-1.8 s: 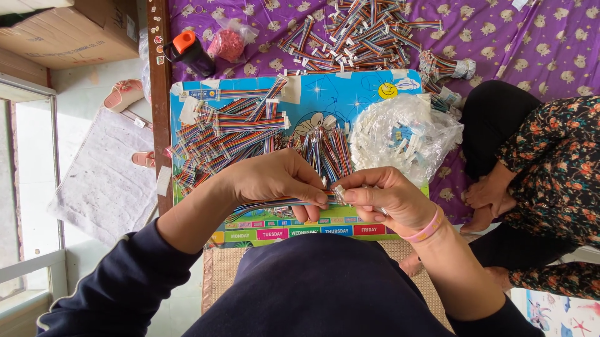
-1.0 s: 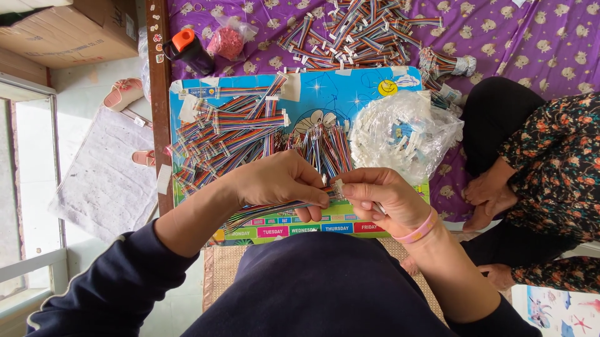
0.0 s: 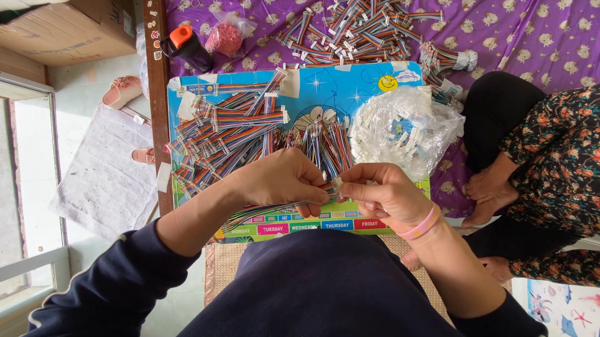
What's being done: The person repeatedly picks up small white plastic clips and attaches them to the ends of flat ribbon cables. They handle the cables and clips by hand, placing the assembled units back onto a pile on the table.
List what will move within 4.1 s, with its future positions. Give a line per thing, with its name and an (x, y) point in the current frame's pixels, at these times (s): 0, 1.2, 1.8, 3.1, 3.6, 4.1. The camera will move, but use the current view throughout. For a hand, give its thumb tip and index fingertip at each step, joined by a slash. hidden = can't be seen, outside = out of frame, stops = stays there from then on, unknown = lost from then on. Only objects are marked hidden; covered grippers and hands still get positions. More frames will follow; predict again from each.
rainbow ribbon cable: (277, 206) (278, 208) (283, 196) (278, 202) (287, 177) (288, 175)
small white plastic clip: (338, 186) (335, 191) (337, 181) (333, 185) (340, 173) (342, 173)
left hand: (327, 199)/(328, 205) (321, 191)/(325, 208) (322, 170)/(327, 180) (316, 181)/(319, 192) (326, 183)/(319, 172) (320, 172)/(310, 178)
right hand: (344, 189)/(338, 184) (337, 194)/(335, 189) (338, 188)/(336, 181) (335, 189)/(334, 185) (342, 175)/(338, 169) (343, 177)/(341, 173)

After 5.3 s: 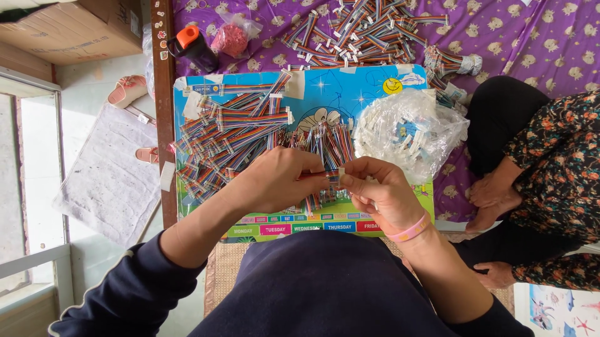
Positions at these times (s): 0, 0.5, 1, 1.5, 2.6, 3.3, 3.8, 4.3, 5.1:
rainbow ribbon cable: (289, 180) (290, 180) (290, 163) (297, 166) (260, 118) stops
rainbow ribbon cable: hidden hidden hidden hidden (335, 157) (315, 137) (312, 134) (307, 143) (317, 188)
small white plastic clip: (341, 175) (342, 174) (348, 163) (350, 159) (282, 90) stops
left hand: (326, 178)/(318, 186) (327, 175)/(322, 187) (326, 173)/(317, 173) (331, 169)/(326, 165) (343, 180)/(343, 182) (328, 129)/(335, 140) (320, 122)/(330, 127) (297, 102)/(309, 104) (349, 158)/(342, 183)
right hand: (342, 180)/(339, 175) (342, 178)/(341, 176) (349, 167)/(345, 166) (352, 162)/(348, 160) (354, 180)/(346, 189) (328, 183)/(334, 199) (333, 186)/(340, 199) (326, 194)/(326, 204) (336, 147)/(330, 147)

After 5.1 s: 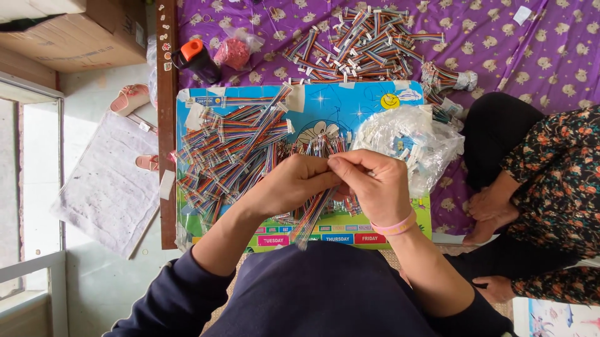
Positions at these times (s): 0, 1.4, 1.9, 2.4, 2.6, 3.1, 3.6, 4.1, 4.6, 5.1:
rainbow ribbon cable: (317, 202) (303, 193) (296, 203) (294, 209) (293, 206) (293, 213) (284, 212) (282, 211) stops
small white plastic clip: hidden hidden hidden (331, 174) (332, 178) (345, 194) stops
left hand: (349, 173)/(341, 198) (337, 168)/(342, 175) (327, 187)/(331, 192) (338, 202)/(342, 205) (334, 193)/(337, 202) (330, 205)/(332, 212) (329, 209)/(326, 218) stops
right hand: (335, 162)/(330, 162) (343, 139)/(348, 181) (340, 175)/(325, 164) (339, 169)/(334, 163) (342, 176)/(334, 168) (352, 199)/(342, 192) (353, 199)/(341, 191) (352, 198)/(338, 190) (345, 198)/(333, 187) (347, 199)/(336, 191)

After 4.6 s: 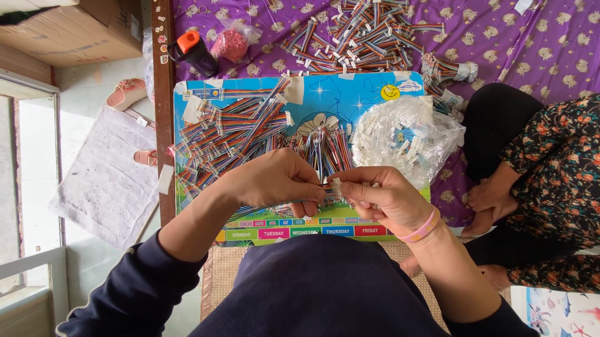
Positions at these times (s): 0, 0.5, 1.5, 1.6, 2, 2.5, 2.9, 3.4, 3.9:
rainbow ribbon cable: (277, 201) (278, 202) (280, 202) (280, 204) (279, 205) (274, 202) (273, 198) (276, 187) (255, 115)
small white plastic clip: (338, 187) (340, 189) (337, 186) (336, 187) (330, 195) (327, 192) (327, 189) (331, 180) hidden
left hand: (323, 196)/(324, 205) (324, 199)/(325, 207) (324, 195)/(325, 204) (323, 197)/(325, 207) (322, 204)/(323, 210) (317, 198)/(320, 212) (316, 194)/(313, 210) (320, 182)/(309, 196) (283, 138)/(278, 113)
right hand: (343, 190)/(331, 179) (345, 191)/(334, 182) (340, 187)/(332, 181) (339, 188)/(333, 182) (331, 194)/(326, 194) (331, 194)/(324, 193) (330, 193)/(325, 192) (332, 184)/(329, 179) (350, 197)/(367, 195)

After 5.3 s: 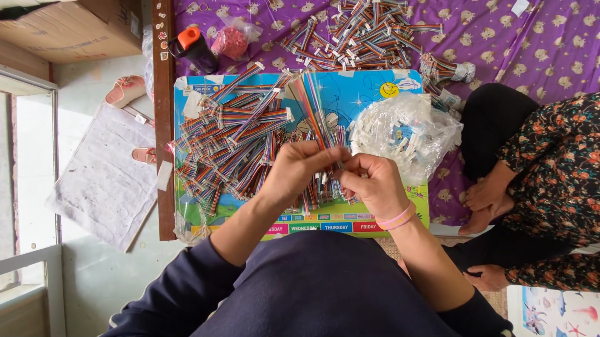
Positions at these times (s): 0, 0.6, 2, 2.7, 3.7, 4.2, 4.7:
rainbow ribbon cable: (319, 126) (313, 139) (324, 193) (320, 195) (318, 195) (307, 189) (307, 185)
left hand: (337, 149)/(343, 158) (305, 103)/(314, 105) (351, 168)/(348, 176) (350, 160)/(352, 177) (344, 161)/(348, 176) (341, 152)/(342, 164) (338, 154)/(340, 165)
right hand: (334, 173)/(338, 177) (336, 184)/(340, 191) (341, 136)/(332, 147) (335, 133)/(339, 169) (350, 138)/(364, 185) (339, 133)/(333, 157) (343, 131)/(335, 157)

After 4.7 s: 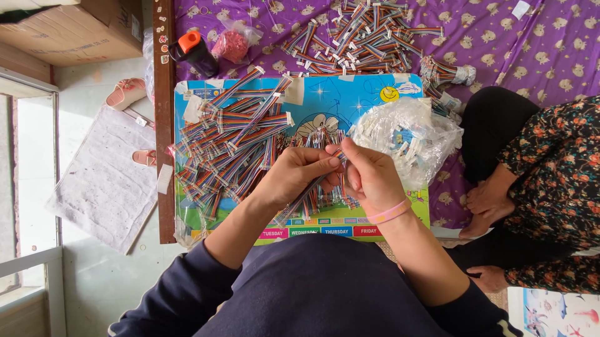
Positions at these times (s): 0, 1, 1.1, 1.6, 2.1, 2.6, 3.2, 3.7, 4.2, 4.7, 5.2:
rainbow ribbon cable: (307, 192) (307, 192) (306, 191) (300, 190) (301, 195) (292, 194) (289, 192) (286, 192) (286, 193) (285, 195) (282, 200)
small white plastic clip: hidden (346, 156) (345, 152) (338, 155) (345, 169) (346, 166) (343, 174) (344, 177) (343, 177) (341, 176) (332, 186)
left hand: (338, 161)/(340, 171) (337, 166)/(339, 175) (339, 163)/(342, 173) (333, 166)/(337, 176) (336, 179)/(340, 187) (335, 184)/(335, 192) (332, 186)/(334, 194) (332, 188)/(334, 196) (333, 190)/(333, 198) (333, 187)/(333, 196) (324, 194)/(323, 205)
right hand: (343, 137)/(335, 163) (345, 161)/(336, 142) (346, 157)/(340, 142) (346, 162)/(338, 155) (344, 172)/(332, 155) (353, 171)/(342, 159) (352, 179)/(341, 167) (351, 179)/(339, 169) (351, 180)/(340, 169) (345, 179)/(337, 169) (333, 192)/(330, 187)

